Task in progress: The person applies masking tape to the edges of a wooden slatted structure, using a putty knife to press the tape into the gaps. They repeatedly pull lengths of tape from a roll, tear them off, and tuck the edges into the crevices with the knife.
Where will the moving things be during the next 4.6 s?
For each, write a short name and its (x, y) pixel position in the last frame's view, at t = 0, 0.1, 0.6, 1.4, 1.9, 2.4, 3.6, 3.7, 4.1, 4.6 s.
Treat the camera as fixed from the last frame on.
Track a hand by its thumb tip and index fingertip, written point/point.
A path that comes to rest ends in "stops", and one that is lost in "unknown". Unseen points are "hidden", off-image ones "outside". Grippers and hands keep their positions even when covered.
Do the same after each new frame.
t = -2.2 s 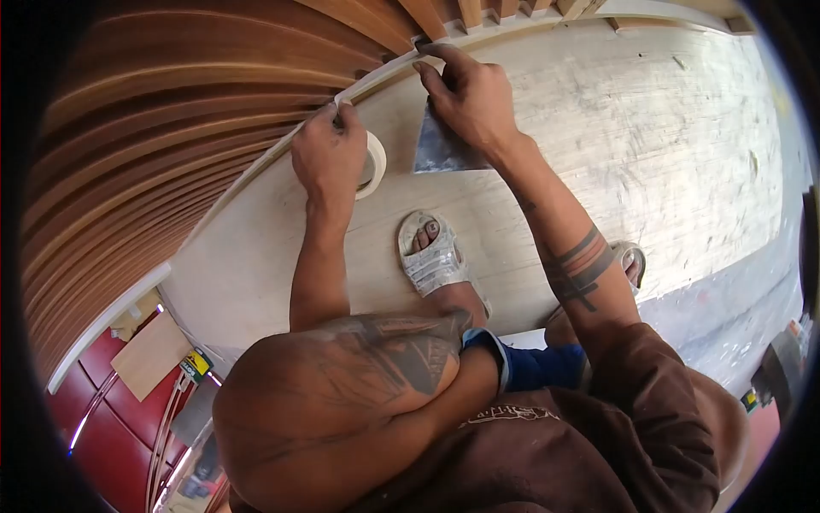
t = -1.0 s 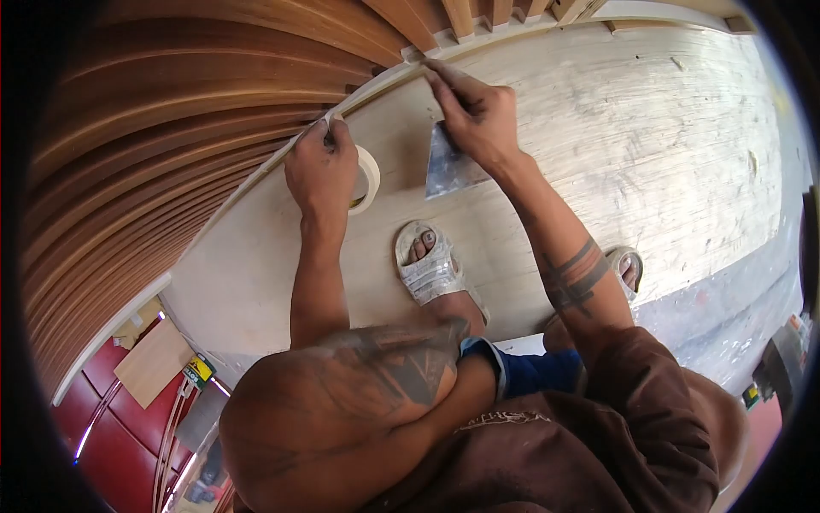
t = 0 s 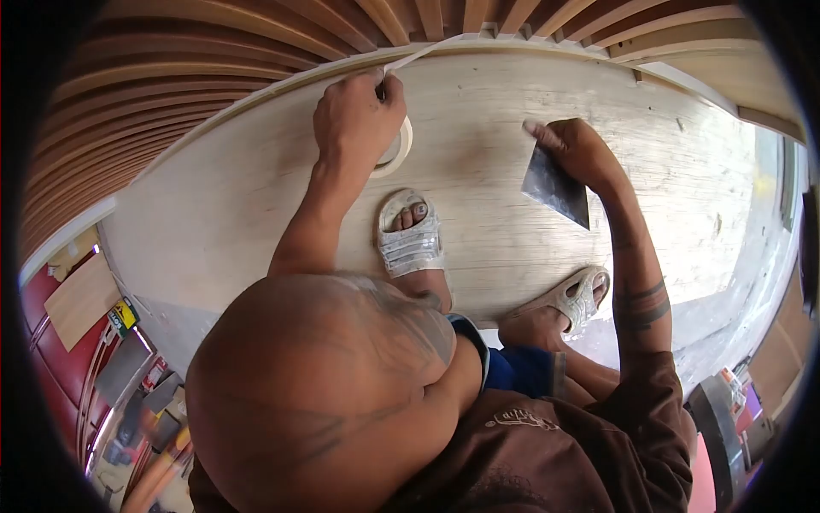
roll of masking tape: (386, 145) (387, 152) (382, 142) (381, 134) (387, 148) (396, 153) (413, 150) (412, 147) (411, 139) (408, 147)
metal putty knife: (556, 185) (557, 189) (511, 64) (493, 57) (481, 57) (457, 57) (469, 46) (468, 47) (493, 70) (472, 49)
left hand: (392, 72)/(380, 85) (392, 80)/(382, 92) (387, 73)/(381, 76) (385, 69)/(376, 83) (394, 78)/(382, 94) (411, 79)/(394, 97) (432, 90)/(419, 93) (432, 89)/(420, 90) (430, 79)/(417, 86) (433, 82)/(420, 83)
right hand: (522, 120)/(546, 152) (517, 150)/(539, 158) (511, 79)/(513, 57) (491, 74)/(495, 50) (481, 77)/(487, 53) (461, 84)/(468, 50) (448, 73)/(466, 28) (450, 68)/(464, 29) (475, 79)/(481, 62) (462, 65)/(466, 34)

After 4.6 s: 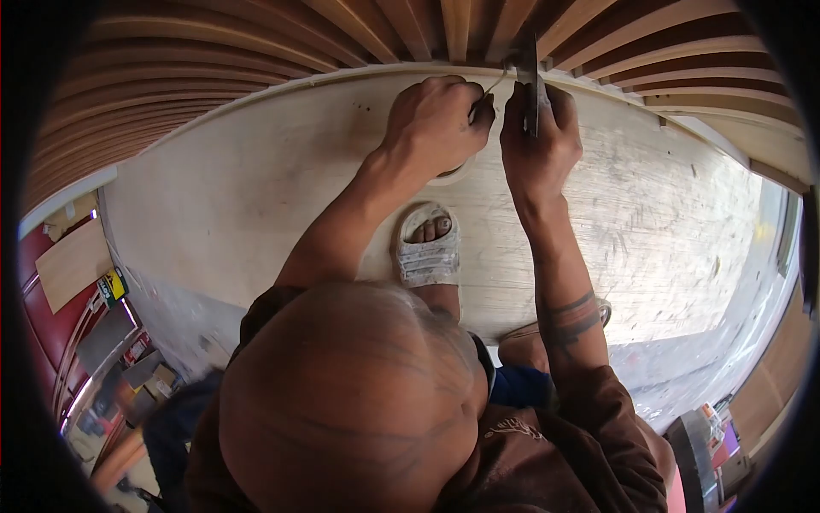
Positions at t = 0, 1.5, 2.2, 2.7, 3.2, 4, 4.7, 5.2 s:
roll of masking tape: (450, 164) (445, 154) (443, 153) (440, 155) (449, 153) (438, 146) (477, 162) (459, 147)
metal putty knife: (530, 81) (533, 88) (528, 85) (508, 78) (530, 83) (542, 83) stops
left hand: (485, 105)/(470, 102) (482, 99)/(465, 101) (478, 99)/(461, 101) (476, 101)/(462, 101) (490, 96)/(469, 102) (478, 83)/(449, 88) (513, 108)/(494, 114) (471, 88)/(455, 99)
right hand: (517, 93)/(528, 65) (518, 98)/(533, 66) (513, 102)/(532, 66) (498, 105)/(520, 61) (524, 93)/(539, 66) (533, 84)/(538, 59) stops

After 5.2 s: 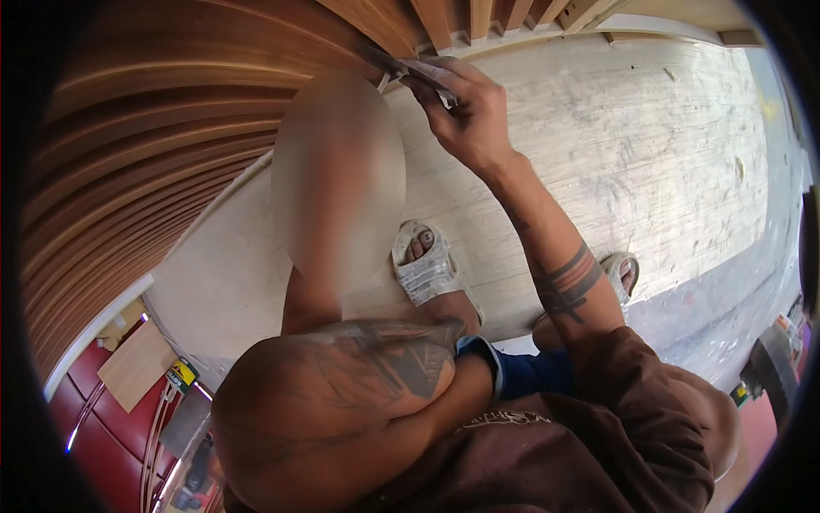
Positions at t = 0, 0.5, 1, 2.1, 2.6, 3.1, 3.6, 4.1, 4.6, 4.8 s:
roll of masking tape: (389, 170) (369, 164) (373, 164) (408, 179) (400, 181) (371, 164) (375, 162) (378, 169) stops
metal putty knife: (422, 80) (415, 88) (428, 95) (420, 75) (421, 76) (421, 80) (424, 87) (431, 92) (396, 91) (442, 92)
left hand: (376, 112)/(371, 127) (360, 100)/(356, 112) (359, 98)/(356, 111) (415, 109)/(405, 125) (407, 111)/(398, 130) (361, 100)/(358, 110) (359, 94)/(357, 107) (365, 103)/(362, 120) stops
right hand: (414, 83)/(408, 58) (411, 92)/(404, 66) (427, 102)/(427, 90) (417, 81)/(405, 58) (416, 82)/(405, 58) (414, 83)/(403, 59) (416, 95)/(412, 71) (430, 98)/(426, 74) (417, 112)/(401, 71) (434, 107)/(437, 86)

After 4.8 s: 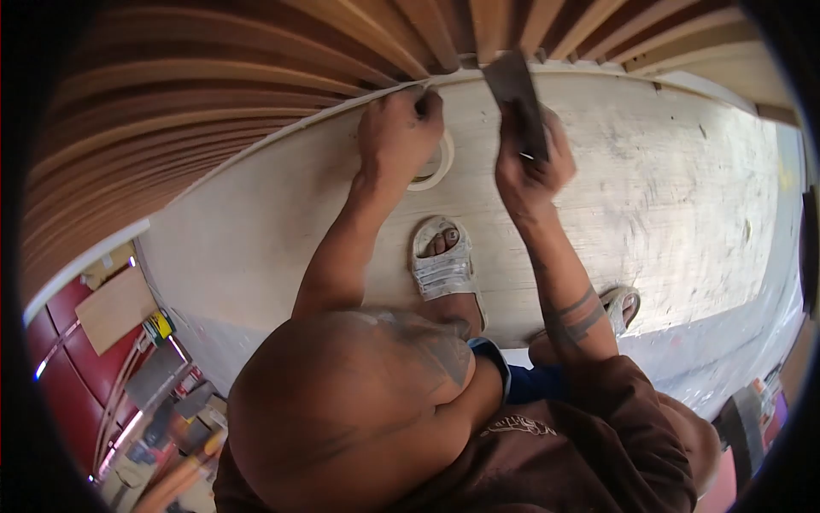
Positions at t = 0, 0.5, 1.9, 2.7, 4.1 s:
roll of masking tape: (427, 158) (429, 152) (413, 150) stops
metal putty knife: (516, 100) (483, 87) (470, 91) (500, 122) (484, 105)
right hand: (503, 112)/(516, 94) (479, 94)/(476, 75) (465, 98)/(467, 82) (483, 121)/(491, 118) (474, 111)/(478, 105)

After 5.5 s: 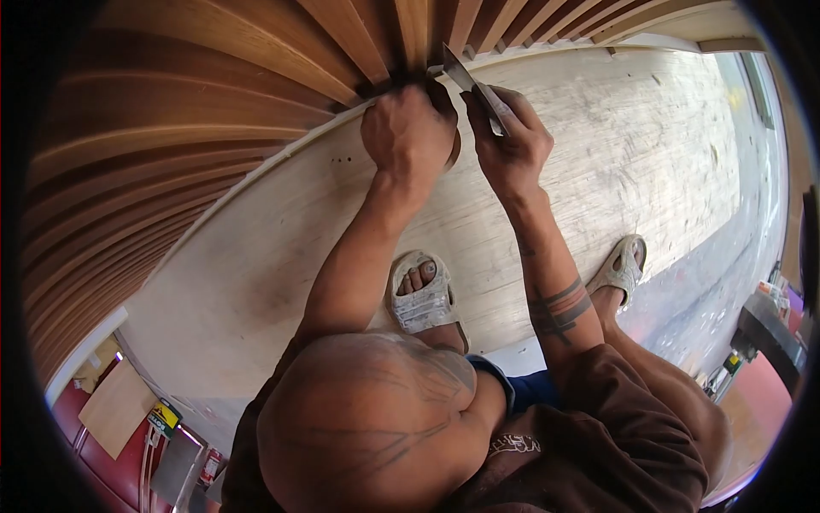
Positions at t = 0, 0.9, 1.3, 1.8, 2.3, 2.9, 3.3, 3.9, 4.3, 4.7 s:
roll of masking tape: (437, 149) (435, 152) (426, 154) (409, 154) (395, 158) (347, 198) (320, 201) (372, 189) (380, 183) (382, 183)
metal putty knife: (473, 87) (457, 86) (454, 91) (451, 93) (452, 91) (459, 91) (462, 89) (462, 82) (474, 98) (466, 92)
left hand: (431, 86)/(421, 98) (450, 105)/(436, 99) (444, 114)/(432, 98) (442, 144)/(411, 117) (429, 156)/(410, 150) (379, 190)/(359, 195) (343, 182)/(331, 191) (414, 182)/(396, 191) (425, 174)/(402, 186) (428, 177)/(404, 187)
right hand: (469, 102)/(474, 76) (457, 110)/(463, 76) (461, 104)/(463, 77) (459, 119)/(463, 78) (459, 102)/(463, 78) (459, 106)/(467, 77) (457, 97)/(466, 74) (456, 92)/(466, 74) (461, 108)/(467, 98) (451, 101)/(458, 92)

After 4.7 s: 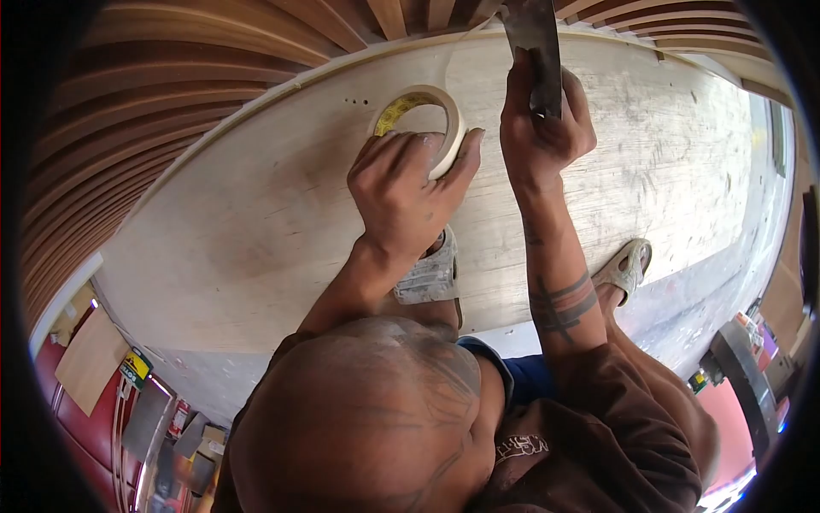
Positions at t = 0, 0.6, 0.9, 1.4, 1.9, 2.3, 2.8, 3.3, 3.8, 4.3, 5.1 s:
roll of masking tape: (418, 133) (424, 130) (429, 134) (425, 140) (426, 139) (433, 138) (439, 138) (447, 154) (407, 150) (392, 144) (412, 136)
metal putty knife: (536, 54) (523, 40) (531, 41) (507, 33) (522, 35) (510, 35) (510, 41) (517, 39) (511, 37) (503, 45) (498, 35)
left hand: (473, 137)/(445, 143) (478, 133)/(450, 139) (482, 139)/(454, 143) (468, 142)/(447, 141) (471, 140)/(448, 145) (481, 141)/(456, 144) (482, 142)/(460, 145) (480, 161)/(459, 172) (443, 146)/(420, 162) (429, 136)/(413, 146) (453, 134)/(431, 145)
right hand: (515, 58)/(528, 51) (509, 46)/(525, 28) (512, 44)/(520, 42) (499, 45)/(508, 32) (505, 54)/(517, 33) (499, 47)/(503, 42) (497, 53)/(503, 40) (516, 55)/(527, 30) (512, 53)/(522, 30) (496, 58)/(508, 34) (490, 50)/(500, 34)

